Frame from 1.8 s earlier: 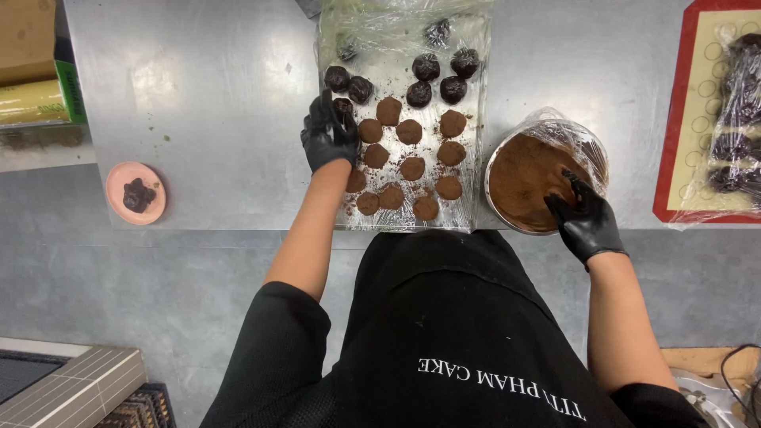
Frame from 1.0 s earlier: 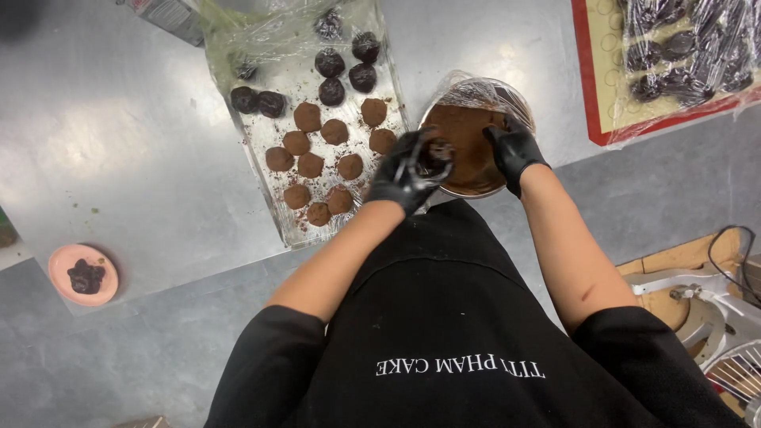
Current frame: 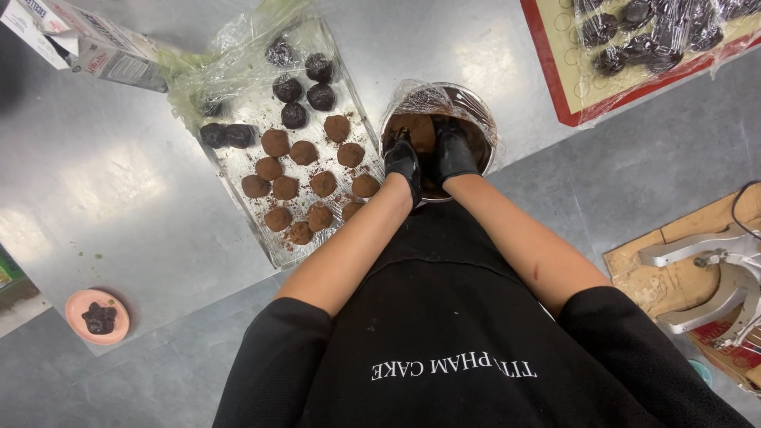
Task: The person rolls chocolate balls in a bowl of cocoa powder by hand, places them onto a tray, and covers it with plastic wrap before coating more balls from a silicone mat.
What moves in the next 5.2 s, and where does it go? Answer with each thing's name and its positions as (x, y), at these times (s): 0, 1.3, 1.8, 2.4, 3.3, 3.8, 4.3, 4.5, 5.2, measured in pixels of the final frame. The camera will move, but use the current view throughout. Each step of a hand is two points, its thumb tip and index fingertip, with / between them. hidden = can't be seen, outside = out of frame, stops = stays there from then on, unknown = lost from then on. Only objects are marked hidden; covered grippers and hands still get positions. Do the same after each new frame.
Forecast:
chocolate ball: (416, 128) (455, 149) (384, 150) (210, 195) (194, 187) stops
chocolate ball: (240, 136) (240, 136) (240, 136) (240, 136) (288, 150) (390, 148) (411, 146) (411, 146) (393, 148)
chocolate ball: (214, 134) (214, 134) (214, 134) (214, 134) (276, 161) (286, 158) (223, 139) (202, 147) (202, 147)
left hand: (420, 120)/(418, 124) (440, 152)/(456, 145) (410, 158)/(383, 127) (251, 185)/(227, 182) (283, 168)/(253, 132) (301, 170)/(281, 137) (194, 138)/(198, 129) (271, 136)/(229, 116) (373, 163)/(380, 151)
right hand: (422, 151)/(436, 115) (498, 139)/(481, 143) (478, 139)/(469, 141) (266, 161)/(256, 145) (279, 157)/(281, 139) (393, 146)/(390, 145) (420, 146)/(437, 119) (436, 138)/(435, 138) (403, 168)/(406, 138)

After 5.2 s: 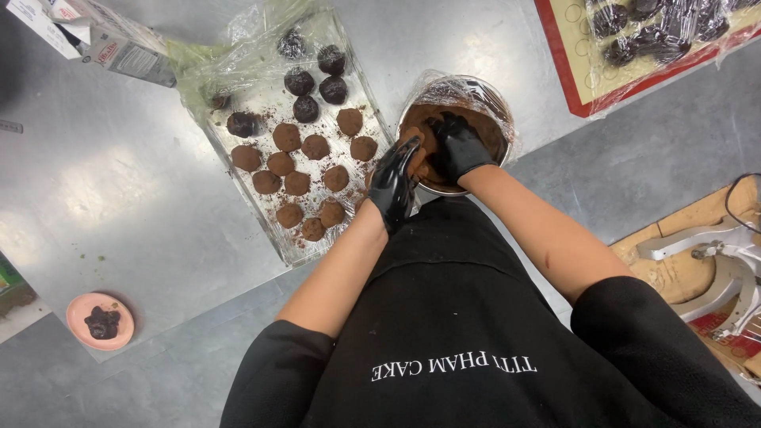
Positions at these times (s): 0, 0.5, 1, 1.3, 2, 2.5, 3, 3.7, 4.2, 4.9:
chocolate ball: (426, 133) (432, 141) (432, 142) (434, 146) (448, 142) (266, 108) stops
chocolate ball: (241, 124) (241, 124) (241, 124) (241, 124) (241, 124) (241, 124) (232, 124) (439, 132) (425, 149) (428, 143)
left hand: (410, 147)/(414, 136) (411, 124)/(426, 142) (416, 130)/(422, 148) (418, 132)/(429, 143) (463, 146)/(439, 128) (284, 104)/(262, 91) (251, 125)/(236, 113) (444, 140)/(439, 129) (416, 148)/(427, 151) (409, 135)/(427, 139)
right hand: (434, 155)/(437, 124) (441, 146)/(444, 131) (430, 168)/(435, 136) (433, 155)/(436, 138) (492, 131)/(479, 134) (471, 142)/(470, 138) (457, 140)/(466, 130) (467, 130)/(463, 122) (450, 146)/(438, 148) (423, 154)/(432, 130)

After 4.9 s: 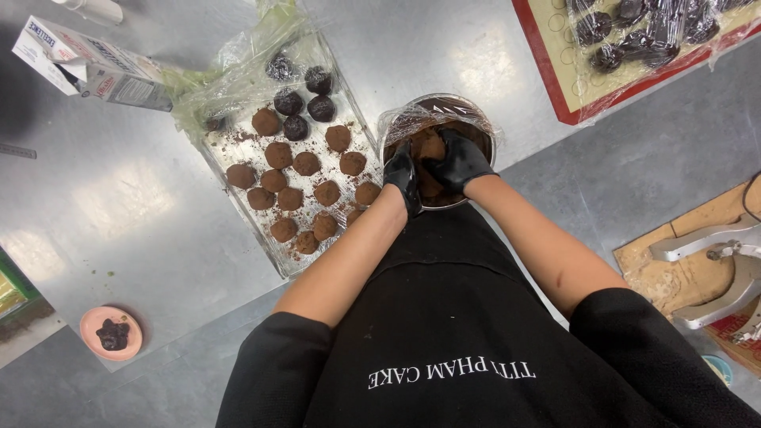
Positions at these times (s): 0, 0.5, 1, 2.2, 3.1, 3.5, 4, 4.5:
chocolate ball: (428, 145) (436, 142) (446, 144) (409, 150) (247, 144) stops
chocolate ball: (214, 121) (214, 121) (214, 121) (214, 121) (221, 115) (223, 112) (221, 127) (223, 142)
left hand: (409, 138)/(427, 142) (420, 138)/(428, 151) (431, 165)/(440, 140) (425, 153)/(407, 119) (235, 129)/(227, 116) (222, 125)/(226, 105) (217, 140)/(226, 120) (223, 153)/(216, 140)
right hand: (424, 156)/(432, 132) (453, 146)/(452, 143) (464, 131)/(446, 141) (479, 129)/(451, 130) (491, 136)/(480, 129) (488, 140)/(479, 133) (476, 136)/(471, 135) (458, 141)/(460, 139)

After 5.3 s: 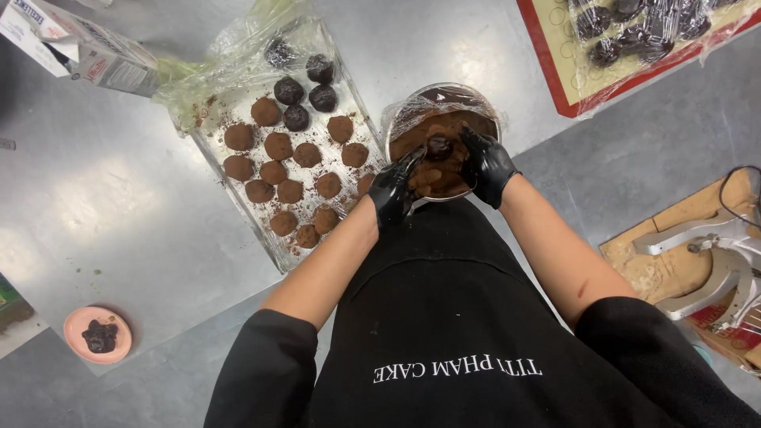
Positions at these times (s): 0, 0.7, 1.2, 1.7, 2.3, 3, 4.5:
chocolate ball: (439, 147) (423, 151) (430, 151) (443, 130) (445, 135) (446, 135) (456, 150)
left hand: (419, 152)/(428, 153) (410, 132)/(420, 140) (409, 138)/(415, 139) (417, 133)/(423, 136) (386, 143)/(396, 146) (421, 136)/(432, 142) (463, 148)/(455, 136)
right hand: (465, 148)/(460, 131) (445, 159)/(446, 143) (460, 144)/(459, 133) (451, 146)/(455, 135) (447, 156)/(449, 129) (465, 136)/(462, 144) (482, 156)/(477, 139)

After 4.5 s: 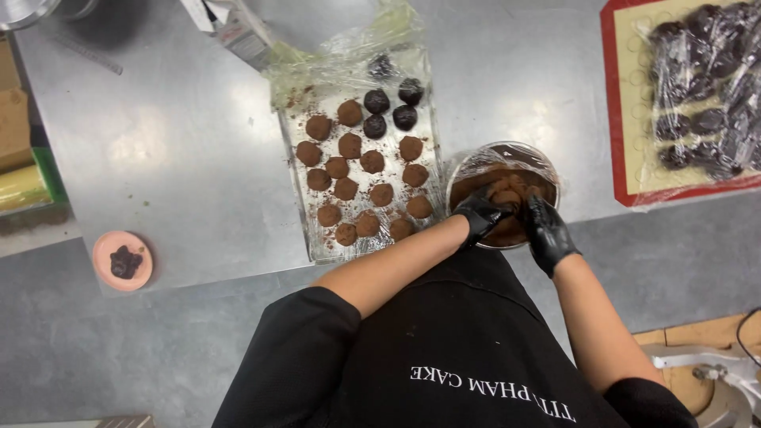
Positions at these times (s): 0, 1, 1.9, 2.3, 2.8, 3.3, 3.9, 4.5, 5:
chocolate ball: (507, 200) (326, 90) stops
chocolate ball: (375, 126) hidden (419, 154) (491, 193) (486, 190) (485, 187) (488, 180) (418, 151) (401, 138)
chocolate ball: (404, 118) (404, 118) (404, 118) (404, 118) (404, 118) (404, 118) (404, 118) (404, 118) (408, 102)
left hand: (515, 200)/(509, 187) (395, 135)/(385, 99) (434, 167)/(421, 137) (496, 209)/(492, 186) (473, 191)/(481, 194) (472, 174)/(485, 182) (482, 183)/(490, 189) (439, 161)/(425, 140) (394, 109)/(406, 92)
right hand: (528, 213)/(527, 196) (518, 188)/(525, 182) (516, 191)/(510, 186) (524, 194)/(511, 194) (515, 201)/(501, 197) (478, 200)/(488, 188) (491, 212)/(493, 188) (543, 193)/(530, 194) (512, 188)/(512, 186)

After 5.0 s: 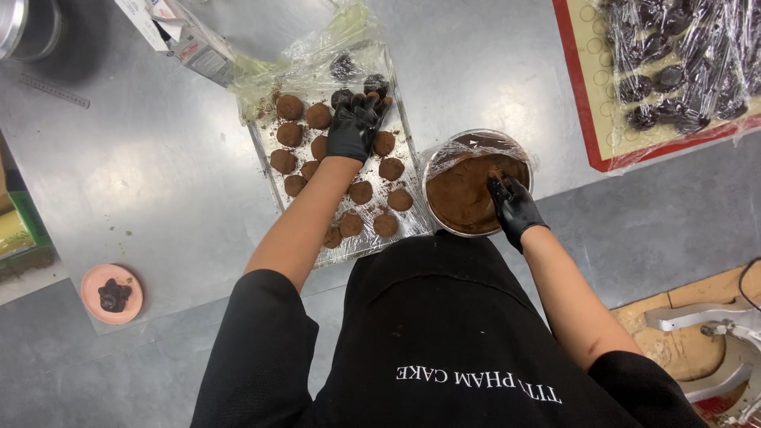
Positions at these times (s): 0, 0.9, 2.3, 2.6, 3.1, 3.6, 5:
chocolate ball: (371, 148) (340, 133) stops
chocolate ball: (376, 109) (476, 197) (452, 186) (450, 188) (458, 197) (377, 121) (383, 129)
chocolate ball: (376, 84) (376, 84) (376, 84) (376, 84) (376, 84) (376, 84) (443, 188)
left hand: (363, 119)/(373, 100) (482, 214)/(472, 178) (445, 174)/(462, 181) (442, 172)/(460, 179) (471, 208)/(458, 166) (346, 106)/(357, 92) (451, 192)/(440, 183)
right hand: (489, 181)/(490, 178) (502, 172)/(488, 174) (458, 188)/(458, 178) (466, 204)/(469, 189) (514, 188)/(492, 185) (496, 192)/(488, 190) (492, 183)/(482, 177)

